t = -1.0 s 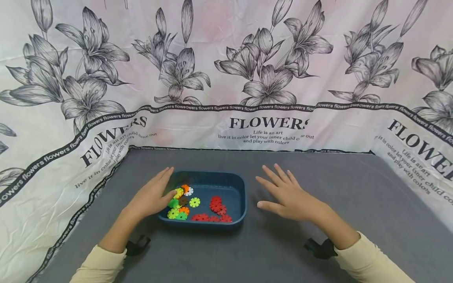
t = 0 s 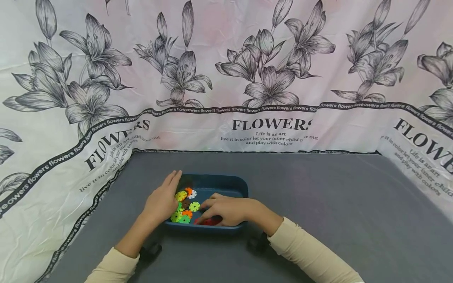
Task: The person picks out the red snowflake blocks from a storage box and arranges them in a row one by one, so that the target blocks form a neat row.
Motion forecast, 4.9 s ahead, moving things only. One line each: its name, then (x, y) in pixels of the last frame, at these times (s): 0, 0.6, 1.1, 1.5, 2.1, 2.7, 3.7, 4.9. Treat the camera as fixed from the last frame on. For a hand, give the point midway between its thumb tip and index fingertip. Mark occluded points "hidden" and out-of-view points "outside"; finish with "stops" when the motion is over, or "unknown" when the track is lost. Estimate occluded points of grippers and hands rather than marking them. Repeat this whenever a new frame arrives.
red snowflake block: (197, 222) (199, 225) (207, 223) (217, 209) (218, 211) (218, 198) (255, 183) (253, 197)
right hand: (209, 223) (212, 227) (213, 223) (221, 209) (223, 211) (223, 197) (259, 180) (259, 178)

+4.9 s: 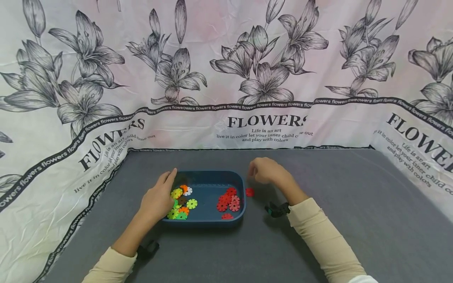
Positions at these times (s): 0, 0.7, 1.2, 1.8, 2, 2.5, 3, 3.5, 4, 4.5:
red snowflake block: hidden hidden (222, 209) (223, 205) (222, 199) (220, 193) (224, 189) (235, 181) (250, 179) (259, 189)
right hand: (256, 175) (218, 210) (224, 212) (227, 206) (223, 201) (222, 196) (228, 187) (238, 179) (255, 177) (265, 184)

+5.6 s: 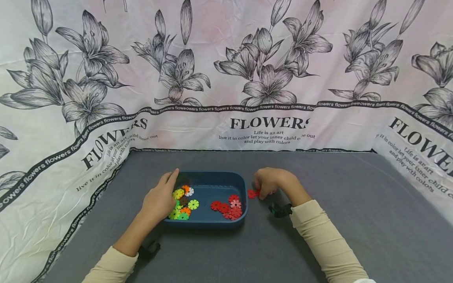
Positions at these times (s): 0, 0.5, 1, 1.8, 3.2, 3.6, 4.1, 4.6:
red snowflake block: (216, 206) (216, 206) (216, 206) (216, 208) (227, 206) (227, 201) (227, 195) (230, 192)
right hand: (264, 195) (264, 195) (261, 181) (224, 212) (235, 206) (231, 197) (231, 194) (234, 192)

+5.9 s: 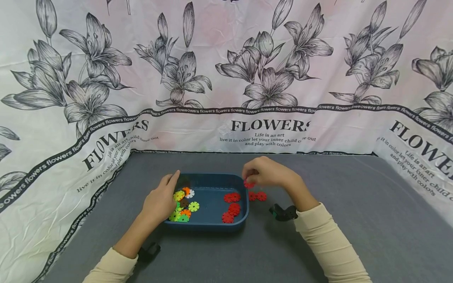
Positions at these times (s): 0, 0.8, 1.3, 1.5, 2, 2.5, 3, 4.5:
red snowflake block: (249, 183) (270, 191) (272, 195) stops
right hand: (249, 181) (272, 187) (277, 194) (277, 195) (275, 196) (272, 193) (240, 177) (228, 206)

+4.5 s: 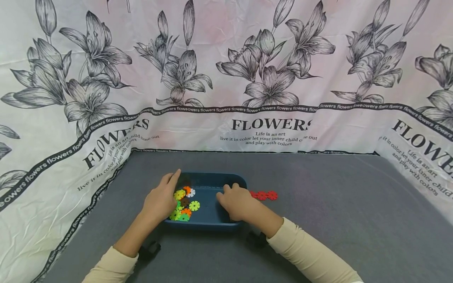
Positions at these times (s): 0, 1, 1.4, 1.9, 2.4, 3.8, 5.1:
red snowflake block: hidden (226, 200) (224, 197) (228, 195) (236, 185) (251, 185) (272, 189)
right hand: (228, 206) (230, 199) (229, 196) (232, 193) (241, 183) (255, 184) (279, 188)

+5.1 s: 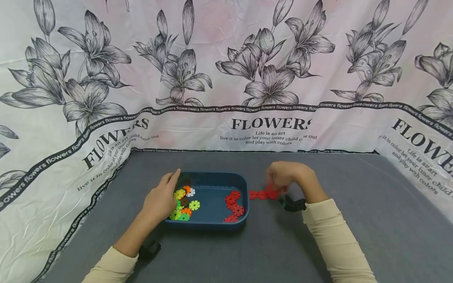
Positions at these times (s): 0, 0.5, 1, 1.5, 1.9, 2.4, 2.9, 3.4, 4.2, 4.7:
red snowflake block: (273, 189) (284, 192) stops
right hand: (279, 187) (293, 189) (289, 191) (288, 191) (288, 191) (287, 190) (240, 185) (226, 211) (223, 216) (237, 216)

